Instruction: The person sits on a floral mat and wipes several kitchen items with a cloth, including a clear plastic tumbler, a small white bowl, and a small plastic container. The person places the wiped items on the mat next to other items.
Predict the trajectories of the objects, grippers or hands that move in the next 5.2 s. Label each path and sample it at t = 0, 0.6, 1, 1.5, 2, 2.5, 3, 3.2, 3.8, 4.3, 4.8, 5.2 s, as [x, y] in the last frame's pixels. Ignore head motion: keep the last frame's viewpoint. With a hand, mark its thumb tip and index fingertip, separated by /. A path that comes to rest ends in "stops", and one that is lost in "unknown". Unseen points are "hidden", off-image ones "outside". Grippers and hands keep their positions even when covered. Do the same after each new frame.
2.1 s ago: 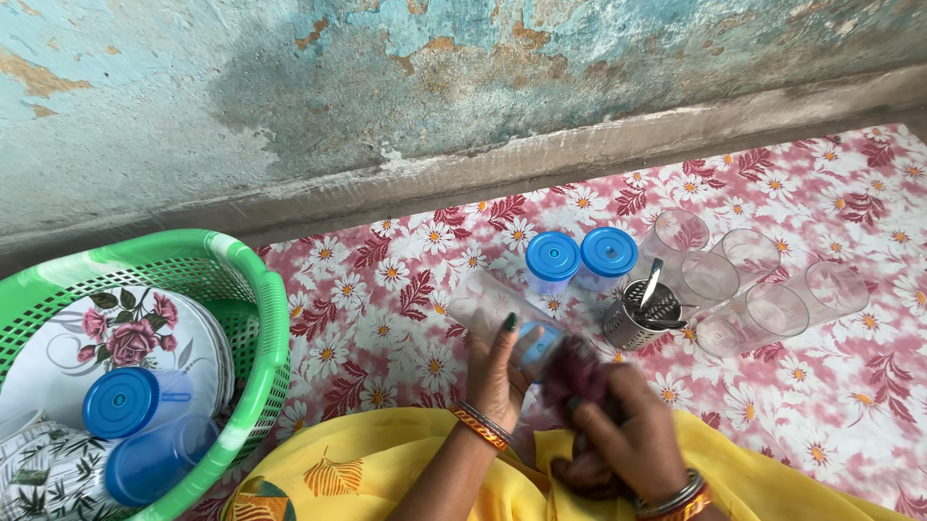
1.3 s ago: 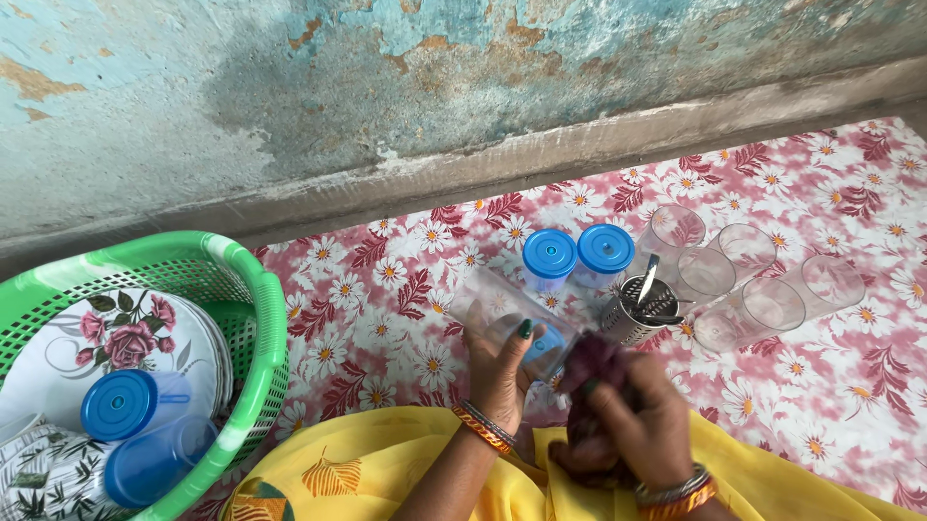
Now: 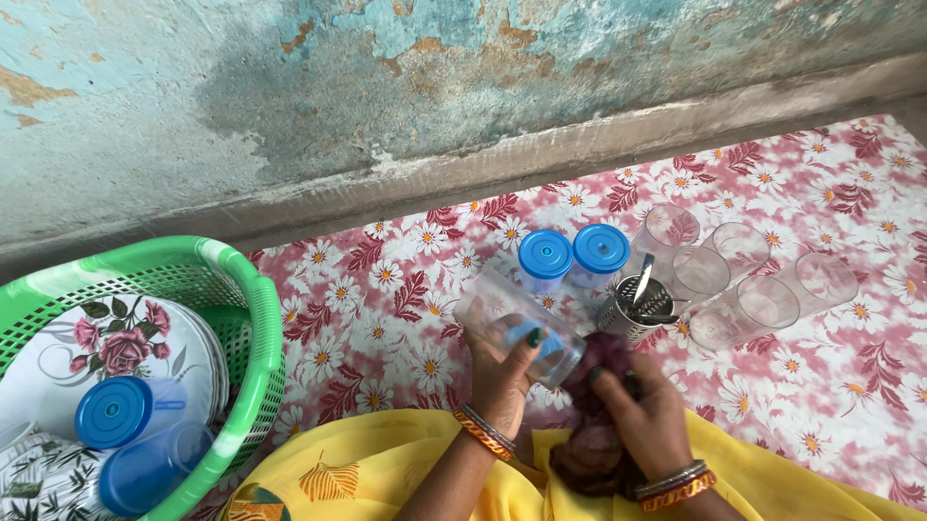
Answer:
dark maroon cloth: [594, 412] [579, 416] [579, 429] [589, 411] [575, 423] [588, 411] [583, 423] [590, 418] [594, 412] [589, 415] [589, 414] [580, 424]
left hand: [537, 337]/[482, 296] [525, 333]/[476, 299] [530, 337]/[479, 296] [518, 330]/[480, 301] [526, 336]/[479, 302] [530, 335]/[478, 299] [535, 336]/[486, 304] [538, 340]/[482, 298] [537, 336]/[482, 300] [526, 329]/[485, 296] stops
right hand: [596, 379]/[600, 363] [576, 409]/[586, 396] [573, 412]/[579, 393] [588, 389]/[597, 375] [571, 417]/[583, 398] [582, 402]/[596, 392] [580, 401]/[593, 392] [594, 389]/[603, 384] [609, 387]/[606, 378] [595, 389]/[592, 374] [589, 385]/[627, 350] [581, 390]/[571, 362]

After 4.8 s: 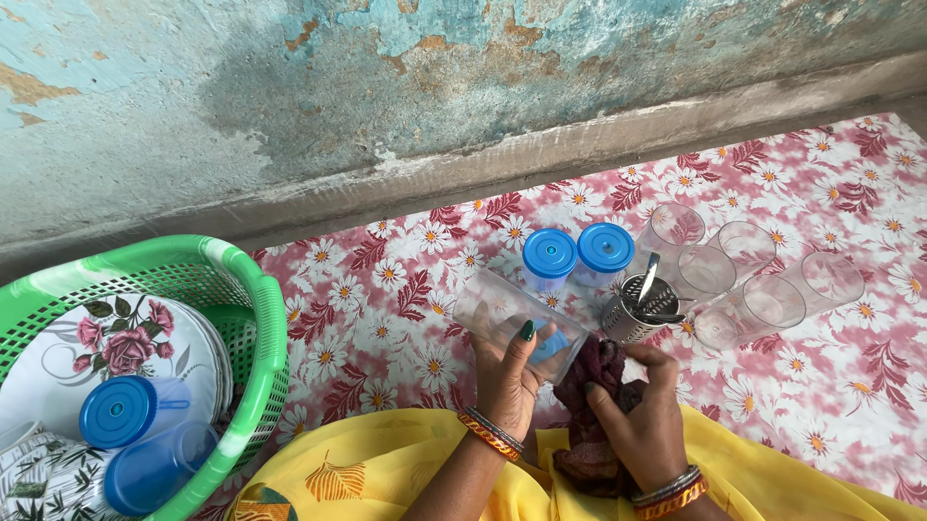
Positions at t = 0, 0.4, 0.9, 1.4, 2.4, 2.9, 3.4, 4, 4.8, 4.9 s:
clear plastic tumbler: [521, 324] [521, 325] [531, 328] [520, 327] [510, 341] [331, 167] [502, 297] [544, 334] [528, 343] [531, 352]
dark maroon cloth: [594, 414] [585, 424] [585, 439] [581, 422] [603, 406] [697, 294] [678, 360] [626, 430] [606, 418] [613, 419]
left hand: [530, 332]/[489, 298] [527, 330]/[497, 305] [545, 336]/[495, 297] [539, 333]/[481, 299] [542, 361]/[440, 299] [394, 201]/[173, 59] [547, 328]/[394, 172] [571, 372]/[480, 266] [554, 348]/[476, 333] [555, 353]/[482, 347]
right hand: [594, 385]/[632, 350] [585, 390]/[576, 362] [588, 393]/[581, 387] [592, 392]/[598, 366] [596, 397]/[587, 374] [720, 250]/[721, 219] [695, 311]/[709, 252] [583, 478]/[560, 481] [616, 404]/[629, 381] [620, 408]/[630, 387]

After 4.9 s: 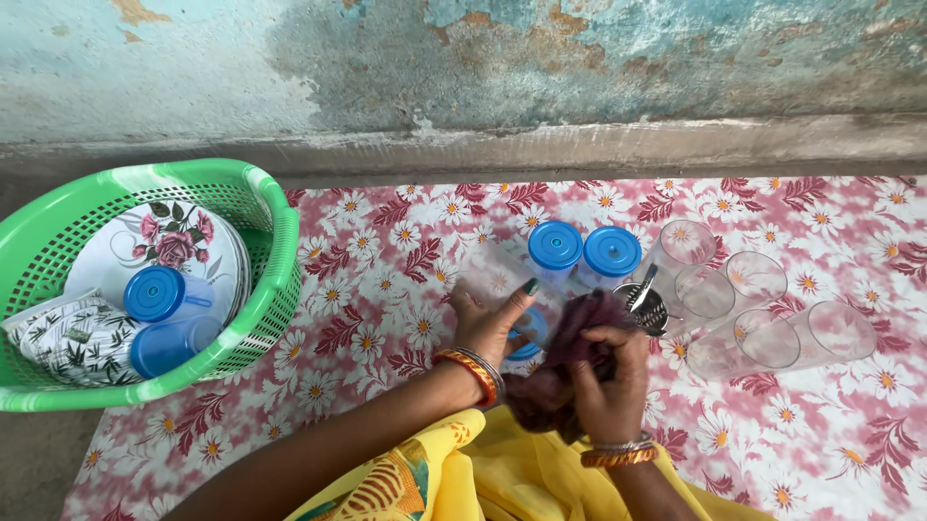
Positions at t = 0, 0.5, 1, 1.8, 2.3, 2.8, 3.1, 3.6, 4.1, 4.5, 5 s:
clear plastic tumbler: [513, 291] [500, 254] [493, 244] [507, 252] [506, 267] [504, 272] [494, 275] [504, 269] [499, 285] [527, 290] [532, 262]
dark maroon cloth: [568, 362] [569, 352] [511, 351] [586, 393] [582, 409] [587, 393] [525, 412] [515, 401] [596, 370] [576, 369] [541, 387]
left hand: [530, 291]/[474, 281] [517, 260]/[448, 230] [506, 251]/[435, 221] [534, 277]/[450, 212] [529, 302]/[458, 223] [524, 305]/[451, 225] [514, 309]/[443, 227] [531, 304]/[458, 226] [511, 292]/[448, 271] [536, 293]/[478, 277] [546, 276]/[481, 241]
right hand: [578, 356]/[589, 336] [575, 327]/[586, 303] [519, 327]/[532, 308] [553, 433]/[542, 418] [543, 442]/[535, 433] [540, 418]/[523, 411] [438, 497]/[434, 486] [441, 462]/[431, 453] [634, 358]/[646, 343] [582, 356]/[595, 344] [544, 382]/[556, 363]

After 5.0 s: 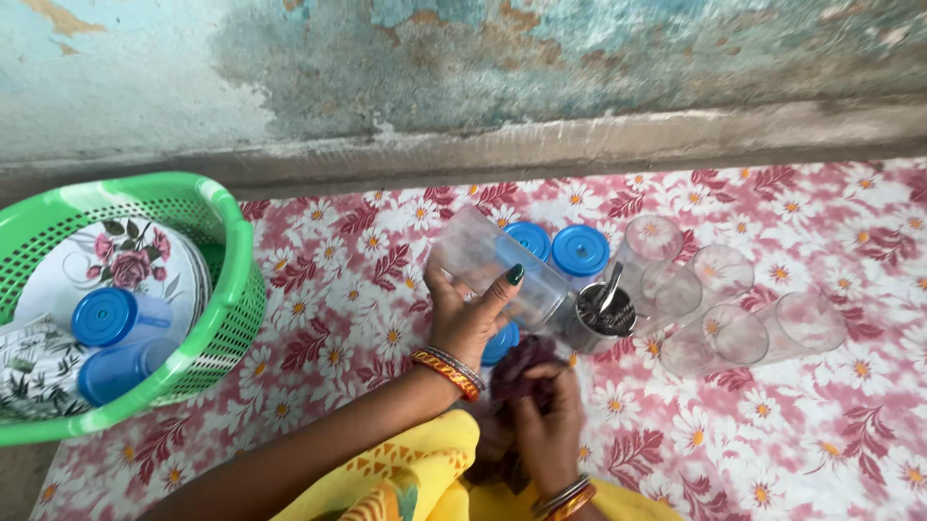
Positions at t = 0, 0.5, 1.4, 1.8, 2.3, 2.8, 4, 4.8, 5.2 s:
clear plastic tumbler: [503, 269] [573, 325] [670, 376] [650, 367] stops
dark maroon cloth: [514, 398] [464, 382] [464, 382] [464, 382] [477, 388] [457, 372] [378, 378] [212, 414] [212, 414]
small white bowl with leaf pattern: outside outside outside outside outside outside [38, 320] [65, 318] [55, 296]
green plastic basket: [98, 307] [98, 307] [98, 307] [98, 307] [98, 307] [98, 307] [98, 307] [98, 307] [79, 257]
left hand: [511, 285]/[448, 250] [577, 386]/[540, 267] [643, 428]/[642, 347] [592, 432]/[595, 380] [456, 335]/[459, 320] [291, 265]/[293, 252] [55, 297]/[57, 291] [88, 296]/[82, 295] [87, 292]/[84, 289]
right hand: [518, 392]/[529, 373] [600, 392]/[619, 345] [648, 404]/[708, 377] [659, 408]/[701, 403] [451, 395]/[458, 369] [436, 393]/[423, 353] [418, 374]/[419, 340] [301, 336]/[326, 300] [277, 255]/[301, 234]

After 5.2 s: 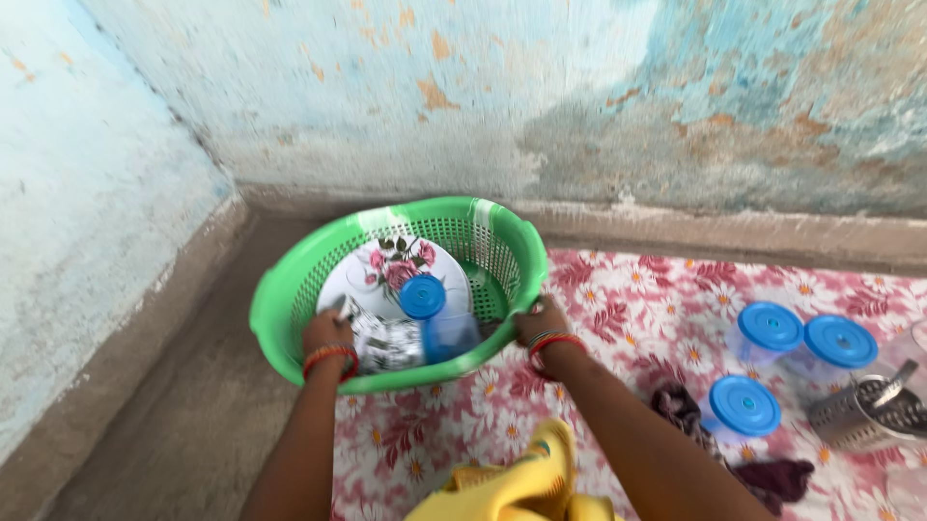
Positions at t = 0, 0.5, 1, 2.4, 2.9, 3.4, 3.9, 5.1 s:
dark maroon cloth: [710, 446] [710, 446] [764, 515] [811, 520] [806, 513] [785, 478] outside [804, 500]
small white bowl with leaf pattern: [348, 321] [389, 273] [603, 364] hidden hidden hidden [749, 483] [757, 457]
green plastic basket: [400, 294] [411, 296] [422, 320] stops
left hand: [345, 320]/[341, 317] [390, 294]/[388, 283] [565, 307]/[564, 304] [710, 374]/[701, 409] [750, 400]/[723, 446] [733, 393]/[716, 436] [735, 395]/[708, 444] [707, 380]/[720, 407]
right hand: [516, 315]/[532, 298] [507, 334]/[512, 332] [685, 486]/[683, 432] [713, 419]/[730, 380] [728, 461]/[752, 408] [724, 432]/[746, 392] [757, 429]/[748, 398] [788, 404]/[768, 392]

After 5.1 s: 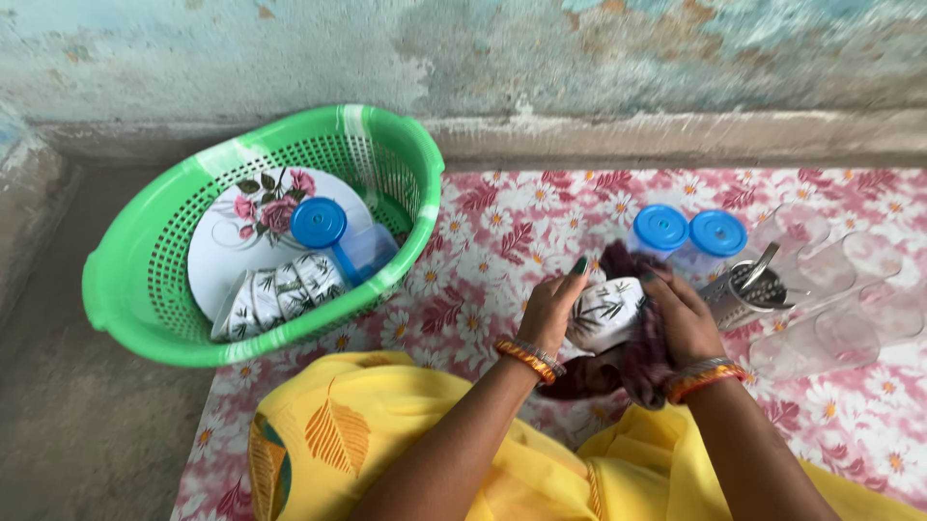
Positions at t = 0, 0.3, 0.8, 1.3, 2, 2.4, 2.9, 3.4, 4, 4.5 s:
dark maroon cloth: [637, 340] [641, 335] [638, 333] [631, 324] [629, 351] [593, 306] [629, 303] [631, 370] [636, 358] [623, 306]
left hand: [581, 266]/[595, 292] [606, 290]/[602, 309] [597, 273]/[597, 296] [579, 270]/[587, 287] [582, 273]/[595, 281] [596, 270]/[588, 317] [601, 280]/[598, 305] [616, 301]/[606, 312] [606, 296]/[604, 307] [591, 287]/[592, 308]
right hand: [650, 279]/[635, 273] [655, 278]/[651, 266] [657, 269]/[647, 258] [653, 279]/[650, 265] [662, 280]/[629, 281] [604, 309]/[613, 284] [624, 299]/[632, 275] [650, 300]/[635, 294] [656, 290]/[644, 292] [615, 311]/[625, 278]

